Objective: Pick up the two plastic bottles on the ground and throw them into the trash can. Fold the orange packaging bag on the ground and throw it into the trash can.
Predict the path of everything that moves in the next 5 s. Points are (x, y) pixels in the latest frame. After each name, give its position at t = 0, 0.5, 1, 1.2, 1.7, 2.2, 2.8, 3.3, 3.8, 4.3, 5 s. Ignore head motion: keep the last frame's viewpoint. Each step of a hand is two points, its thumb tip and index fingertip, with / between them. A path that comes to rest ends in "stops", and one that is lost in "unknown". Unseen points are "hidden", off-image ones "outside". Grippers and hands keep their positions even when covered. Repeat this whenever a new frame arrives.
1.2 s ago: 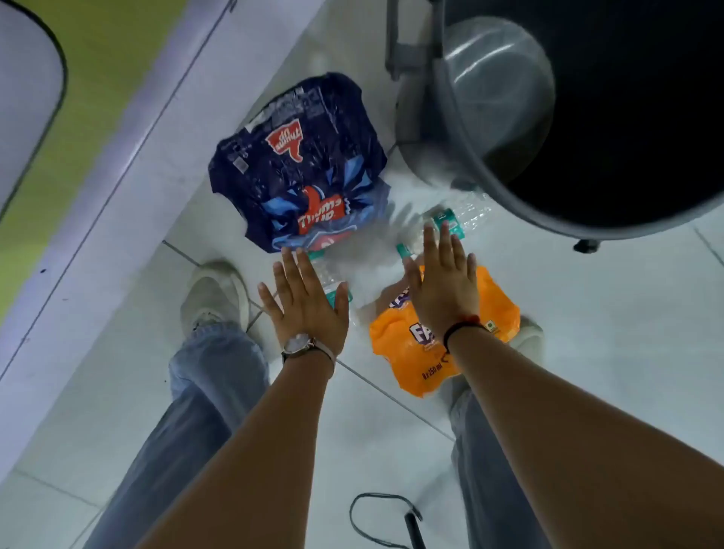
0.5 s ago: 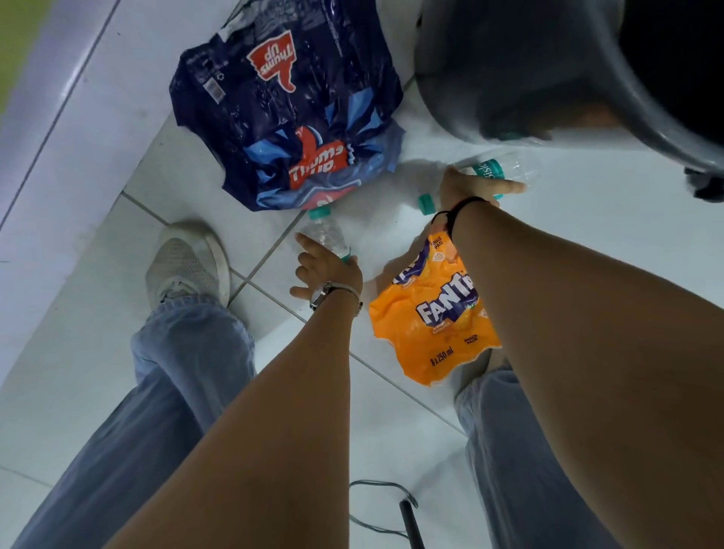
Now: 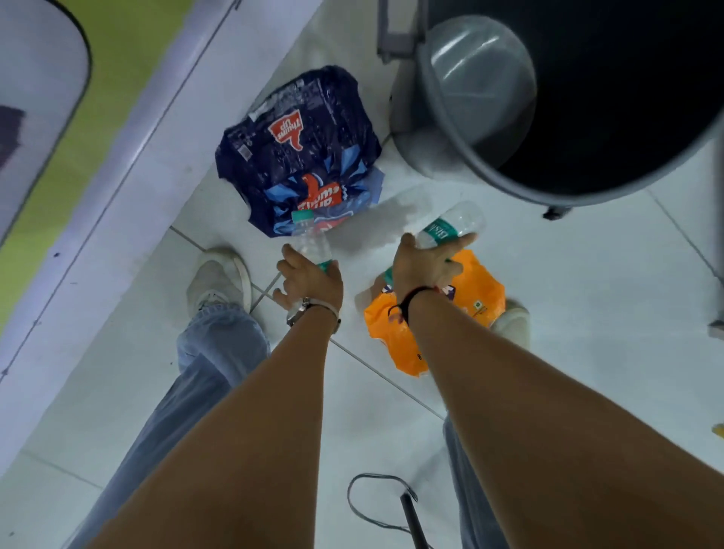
clear plastic bottle with teal label: (315, 249) (319, 176) (449, 20) (472, 117) (472, 117) (472, 117) hidden hidden hidden hidden hidden
clear plastic bottle with teal label: (509, 225) (591, 254) (554, 86) (498, 90) (498, 90) (498, 90) (498, 90) (498, 90) (498, 90) hidden hidden
orange Fanta packaging bag: (436, 308) (436, 308) (436, 308) (436, 308) (436, 308) (439, 304) (404, 264) (399, 259) (331, 208) (293, 150) (287, 150)
dark blue Thums Up packaging bag: (301, 154) (301, 154) (301, 154) (301, 154) (301, 154) (301, 154) (301, 154) (301, 154) (301, 154) (301, 154) (301, 208)
left hand: (330, 259)/(283, 244) (371, 174)/(274, 100) outside (542, 25)/outside (391, 313)/(395, 250) (389, 345)/(405, 299) (386, 312)/(385, 268) (364, 297)/(382, 266) (291, 251)/(304, 223) (305, 227)/(281, 168) (282, 212)/(275, 171)

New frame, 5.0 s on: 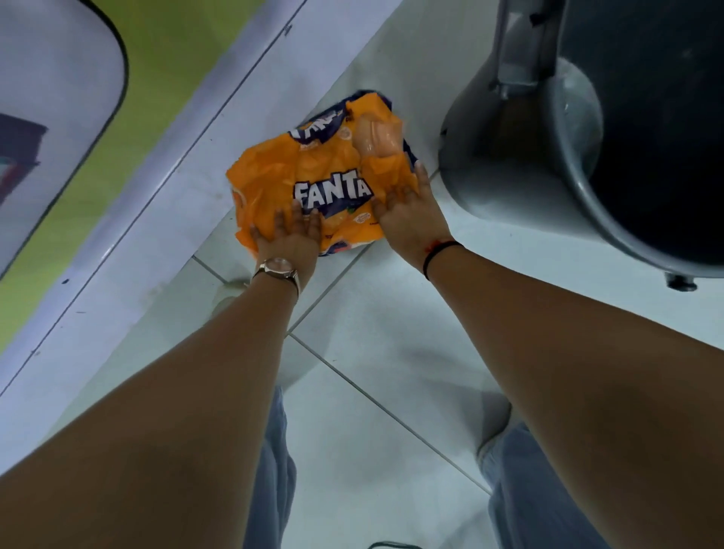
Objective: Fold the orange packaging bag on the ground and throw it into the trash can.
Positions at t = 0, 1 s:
orange Fanta packaging bag: (328, 183) outside
dark blue Thums Up packaging bag: (339, 247) outside
left hand: (318, 250)/(313, 204) outside
right hand: (381, 214)/(375, 195) outside

